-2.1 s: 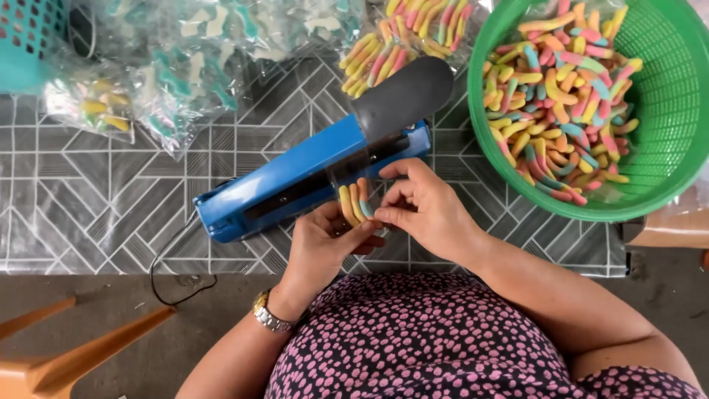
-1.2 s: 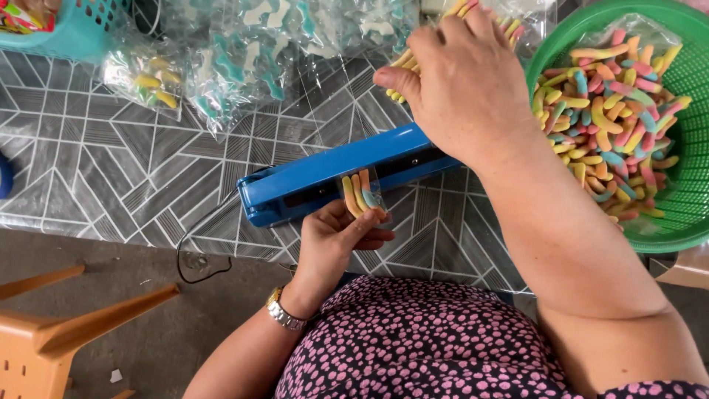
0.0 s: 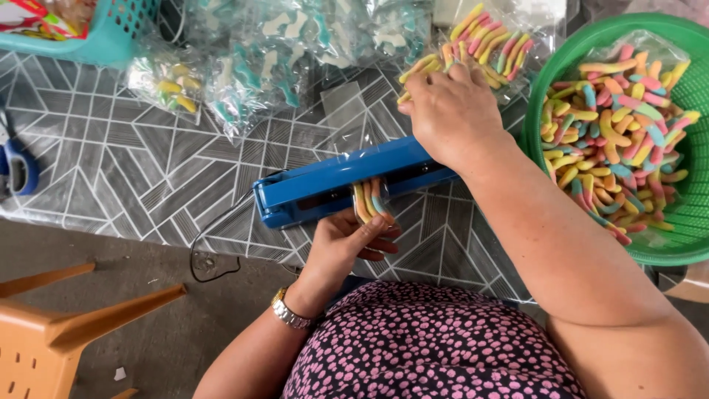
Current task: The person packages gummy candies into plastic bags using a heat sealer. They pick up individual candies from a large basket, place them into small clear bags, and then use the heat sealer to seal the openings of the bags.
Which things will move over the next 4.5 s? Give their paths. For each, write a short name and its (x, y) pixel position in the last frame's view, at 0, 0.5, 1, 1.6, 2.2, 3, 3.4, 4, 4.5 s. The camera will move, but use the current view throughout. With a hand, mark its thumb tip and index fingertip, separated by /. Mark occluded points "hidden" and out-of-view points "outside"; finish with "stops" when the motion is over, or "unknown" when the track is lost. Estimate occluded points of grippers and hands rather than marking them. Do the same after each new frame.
left hand: (381, 219)/(392, 220) (386, 222)/(400, 225) (385, 218)/(399, 224) (384, 217)/(399, 225) (381, 215)/(395, 218) (387, 213)/(392, 226) (387, 216)/(390, 227) (383, 216)/(389, 225) (372, 204)/(384, 215)
right hand: (403, 102)/(412, 90) (410, 105)/(411, 98) (406, 104)/(411, 104) (405, 103)/(411, 106) (458, 92)/(451, 73) (406, 191)/(385, 179) (390, 197)/(378, 187) (400, 181)/(396, 177) (405, 181)/(399, 178)

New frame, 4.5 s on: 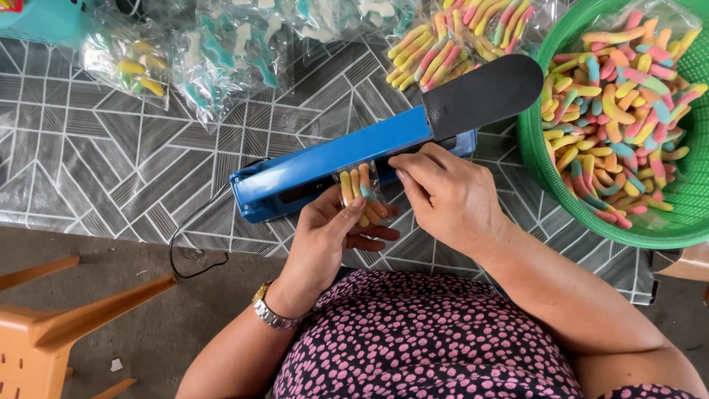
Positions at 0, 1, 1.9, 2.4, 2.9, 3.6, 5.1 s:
narrow clear plastic bag with gummy worms: (361, 190) (364, 191) (372, 205) (365, 198) stops
left hand: (362, 194)/(375, 205) (373, 211)/(373, 195) (360, 198)/(358, 197) (373, 209)/(379, 218) stops
right hand: (397, 168)/(390, 165) (396, 178)/(395, 171) (384, 190)/(381, 200) (397, 180)/(396, 171) (382, 74)/(423, 46) (401, 81)/(416, 65) (403, 89)/(408, 68)

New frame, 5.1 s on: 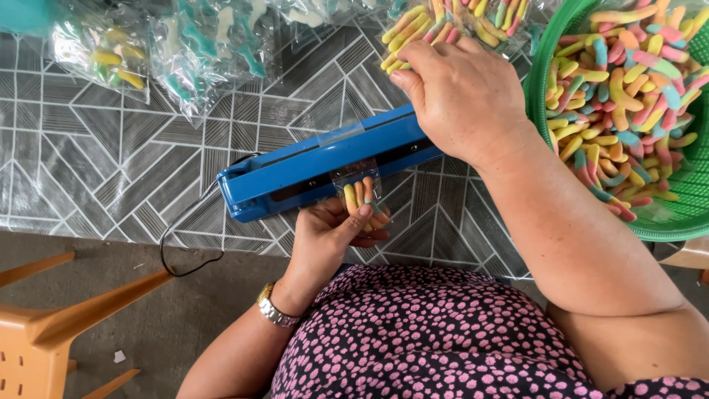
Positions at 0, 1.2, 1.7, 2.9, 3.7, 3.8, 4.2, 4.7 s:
narrow clear plastic bag with gummy worms: (360, 192) (361, 198) (358, 197) (355, 198) (351, 205) (358, 199) stops
left hand: (370, 209)/(381, 211) (366, 205)/(380, 208) (366, 202)/(371, 208) (364, 212)/(367, 201) (362, 211)/(362, 185) (363, 211)/(363, 183) (364, 210)/(371, 191) (366, 210)/(371, 192)
right hand: (399, 77)/(404, 53) (521, 109)/(501, 70) (390, 176)/(369, 160) (365, 196)/(349, 182) (350, 190)/(317, 180) (378, 178)/(354, 174) (387, 128)/(375, 124) (362, 151)/(361, 126)

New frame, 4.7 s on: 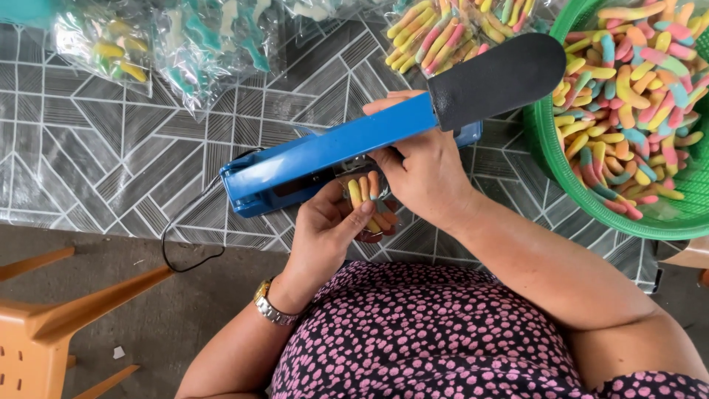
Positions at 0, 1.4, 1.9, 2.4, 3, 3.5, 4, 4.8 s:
narrow clear plastic bag with gummy worms: (367, 194) (366, 192) (391, 206) (402, 216) (412, 224) (445, 210) stops
yellow and orange gummy worm: hidden hidden hidden hidden (628, 114) (578, 145) (510, 157) (492, 176)
left hand: (370, 205)/(376, 187) (386, 203)/(383, 194) (383, 223)/(376, 222) (389, 182)/(395, 175) (416, 198)/(413, 197) (454, 186)/(460, 182) (457, 192)/(471, 164) (453, 190)/(467, 162)
right hand: (367, 146)/(367, 121) (384, 196)/(405, 174) (410, 202)/(430, 183) (494, 161)/(491, 156) (629, 111)/(636, 94) (596, 144)/(641, 121) (522, 156)/(545, 129) (501, 176)/(507, 159)

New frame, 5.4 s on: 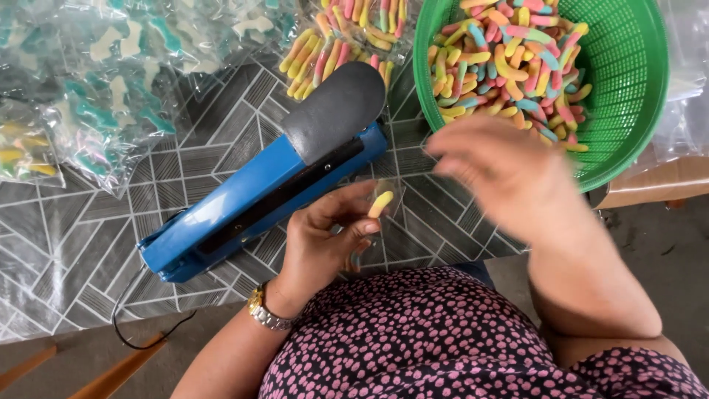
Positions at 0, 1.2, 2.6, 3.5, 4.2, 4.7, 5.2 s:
narrow clear plastic bag with gummy worms: (369, 224) (366, 216) (364, 220) (356, 227) (359, 228) (355, 230) (345, 233)
yellow and pink gummy worm: hidden (381, 188) (366, 194) (358, 195) (363, 198) (357, 201) (346, 191)
blue and pink gummy worm: hidden hidden (510, 115) (372, 193) (378, 194) (372, 192) (369, 196)
left hand: (377, 229)/(372, 184) (384, 222)/(374, 176) (377, 220)/(366, 178) (371, 219)/(360, 181) (371, 226)/(351, 164) (371, 212)/(350, 176) (357, 202)/(340, 157)
right hand: (447, 157)/(442, 147) (389, 174)/(393, 165) (497, 119)/(533, 76) (389, 195)/(395, 181) (391, 181)/(376, 182) (379, 177)/(376, 175) (363, 202)/(363, 183)

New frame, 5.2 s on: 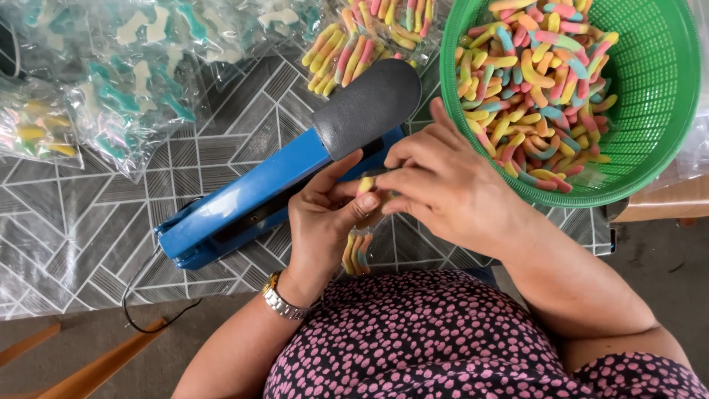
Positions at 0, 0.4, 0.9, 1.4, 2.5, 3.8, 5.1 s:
narrow clear plastic bag with gummy worms: (361, 231) (379, 216) (379, 218) (383, 223) (390, 225) (381, 233) (337, 268)
yellow and pink gummy worm: (364, 188) (375, 198) (375, 204) (380, 206) (385, 208) (373, 214) hidden
blue and pink gummy worm: (390, 194) (389, 197) (390, 198) (394, 203) (396, 208) (386, 215) hidden
left hand: (375, 200)/(359, 154) (391, 227)/(396, 205) (397, 226)/(394, 204) (400, 242)/(399, 192) (402, 244)/(395, 228) (399, 230)/(404, 211) (312, 283)/(320, 268)
right hand: (382, 201)/(384, 181) (401, 187)/(402, 186) (388, 200)/(405, 177) (396, 188)/(405, 194) (398, 178)/(406, 187) (390, 205)/(385, 199) (364, 251)/(354, 248)

